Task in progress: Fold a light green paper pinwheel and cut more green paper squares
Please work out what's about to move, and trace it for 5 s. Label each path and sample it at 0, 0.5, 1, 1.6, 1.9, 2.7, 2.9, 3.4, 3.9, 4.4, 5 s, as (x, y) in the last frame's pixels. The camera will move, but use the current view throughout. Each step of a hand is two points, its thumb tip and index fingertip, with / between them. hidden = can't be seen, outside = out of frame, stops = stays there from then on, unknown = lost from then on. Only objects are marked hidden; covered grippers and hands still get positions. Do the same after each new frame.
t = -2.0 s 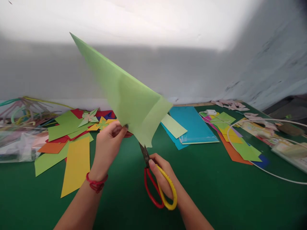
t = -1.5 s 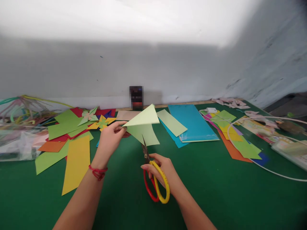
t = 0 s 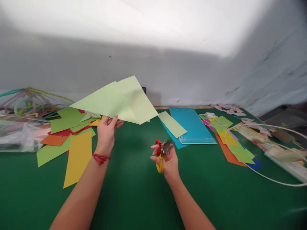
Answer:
folded light green paper sheet: (122, 101) (123, 102) (123, 102) (129, 104) (127, 99) (133, 102) (140, 104) (143, 106) stops
scissors with yellow and red handles: (161, 153) (154, 152) (152, 154) (155, 155) (157, 154) (157, 153) (158, 152) (163, 151) stops
left hand: (118, 116)/(117, 118) (120, 116)/(117, 121) (120, 116)/(119, 119) (125, 118)/(124, 120) (125, 118)/(124, 118) (128, 119)/(128, 119) (133, 121)/(133, 121) (140, 126)/(140, 124) stops
right hand: (152, 156)/(162, 147) (148, 154)/(158, 148) (144, 155)/(149, 155) (148, 159)/(148, 156) (153, 152)/(149, 159) (151, 154)/(151, 161) (153, 152)/(153, 159) (156, 149)/(156, 157) stops

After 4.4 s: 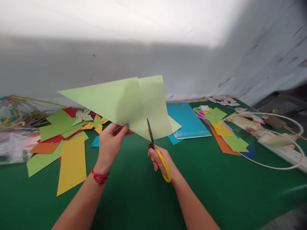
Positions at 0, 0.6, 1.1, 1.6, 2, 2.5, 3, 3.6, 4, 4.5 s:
right hand: (149, 149)/(150, 156) (149, 149)/(151, 156) (148, 149)/(151, 157) (147, 149)/(151, 157) (147, 149)/(151, 158) (146, 150)/(153, 158) (146, 150)/(153, 159) (147, 150)/(153, 158) (151, 153)/(143, 153) (151, 152)/(146, 157)

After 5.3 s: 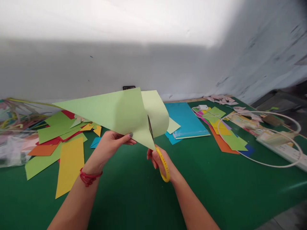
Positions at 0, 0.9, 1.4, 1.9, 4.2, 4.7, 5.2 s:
folded light green paper sheet: (130, 115) (129, 115) (128, 115) (128, 114) (118, 118) (124, 123) (126, 124)
left hand: (133, 135)/(135, 141) (133, 135)/(134, 143) (132, 135)/(133, 142) (132, 135)/(133, 141) (117, 132)/(117, 143) (120, 136)/(121, 147) (127, 138)/(125, 151)

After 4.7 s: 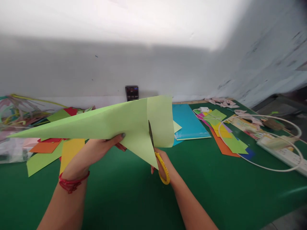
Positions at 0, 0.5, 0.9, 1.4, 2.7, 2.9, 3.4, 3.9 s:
left hand: (124, 135)/(124, 146) (130, 137)/(128, 150) (129, 137)/(129, 149) (128, 137)/(129, 149) (127, 137)/(127, 151) stops
right hand: (147, 156)/(149, 159) (151, 157)/(151, 158) (150, 156)/(150, 158) (151, 157)/(151, 159) (153, 158)/(156, 161) (154, 157)/(156, 161) (153, 157)/(155, 161) (149, 157)/(145, 154)

